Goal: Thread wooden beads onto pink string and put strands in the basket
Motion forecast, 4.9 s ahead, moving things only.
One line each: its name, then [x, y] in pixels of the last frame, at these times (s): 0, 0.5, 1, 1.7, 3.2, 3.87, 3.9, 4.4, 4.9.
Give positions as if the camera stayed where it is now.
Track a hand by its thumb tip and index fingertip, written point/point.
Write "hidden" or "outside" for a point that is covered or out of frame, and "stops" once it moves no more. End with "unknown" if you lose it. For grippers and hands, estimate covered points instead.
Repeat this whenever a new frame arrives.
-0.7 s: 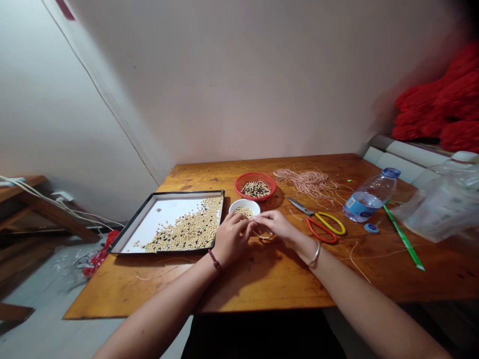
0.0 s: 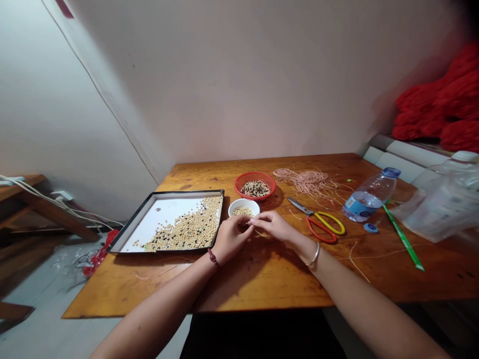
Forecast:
left hand: [254, 225]/[254, 223] [252, 226]/[251, 225] [251, 226]/[251, 224] [254, 221]/[255, 220] [252, 218]/[246, 208] [250, 216]/[243, 209] [250, 216]/[243, 209] [250, 216]/[243, 213] [250, 217]/[245, 217]
right hand: [250, 221]/[248, 226] [251, 221]/[248, 224] [254, 220]/[250, 222] [256, 214]/[256, 219] [252, 221]/[249, 226] [256, 212]/[253, 216] [256, 212]/[253, 215] [258, 208]/[256, 211] [259, 208]/[257, 210]

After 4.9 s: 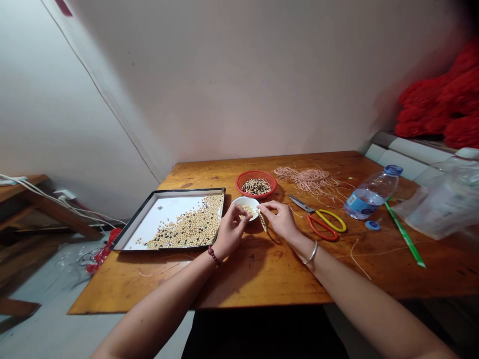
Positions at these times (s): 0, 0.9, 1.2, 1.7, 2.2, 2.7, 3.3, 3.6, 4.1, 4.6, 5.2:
wooden bead strand on pink string: [263, 222] [256, 225] stops
right hand: [259, 206]/[257, 208] [254, 213]/[252, 209] [253, 215]/[253, 213] [253, 215]/[250, 215] [253, 214]/[250, 215] [253, 215]/[251, 216] [254, 214]/[251, 215] [254, 214]/[251, 215] [253, 216]/[250, 217] [253, 218]/[250, 218] [253, 214]/[253, 218]

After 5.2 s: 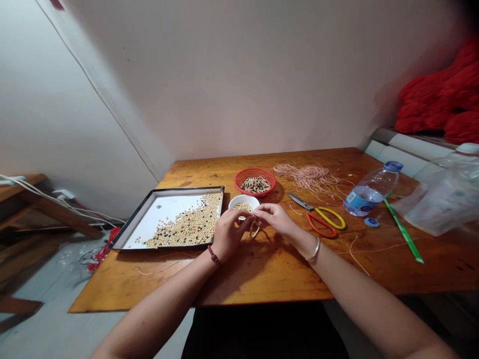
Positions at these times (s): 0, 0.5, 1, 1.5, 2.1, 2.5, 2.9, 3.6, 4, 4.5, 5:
right hand: [252, 212]/[252, 216] [259, 207]/[261, 209] [254, 216]/[250, 214] [254, 216]/[247, 211] [251, 217]/[247, 216] [251, 216]/[249, 216] [251, 216]/[250, 216] [251, 217]/[252, 216] [251, 216]/[252, 215] [253, 213]/[259, 209] [254, 212]/[261, 209]

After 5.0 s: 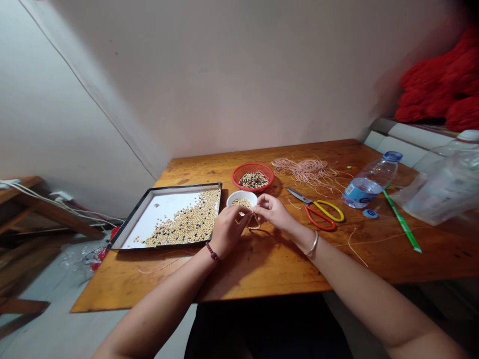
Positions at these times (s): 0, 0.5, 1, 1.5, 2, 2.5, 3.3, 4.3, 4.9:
right hand: [252, 208]/[259, 205] [252, 209]/[258, 205] [251, 210]/[258, 208] [250, 210]/[258, 209] [251, 209]/[258, 207] [251, 208]/[259, 207] [249, 213]/[249, 210] stops

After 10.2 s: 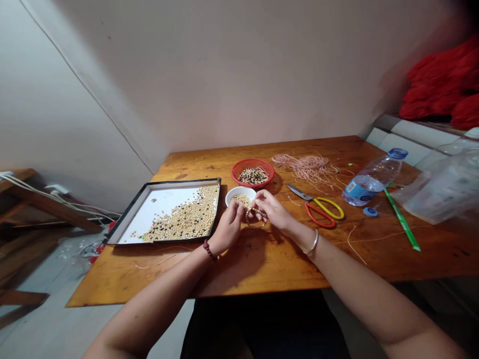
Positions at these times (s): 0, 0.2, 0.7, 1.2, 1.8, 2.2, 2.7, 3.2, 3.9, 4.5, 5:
left hand: [244, 206]/[246, 210] [244, 205]/[245, 211] [243, 204]/[245, 211] [242, 204]/[244, 208] [245, 206]/[246, 211] [252, 209]/[253, 214] [255, 209]/[255, 217] [253, 209]/[254, 212] stops

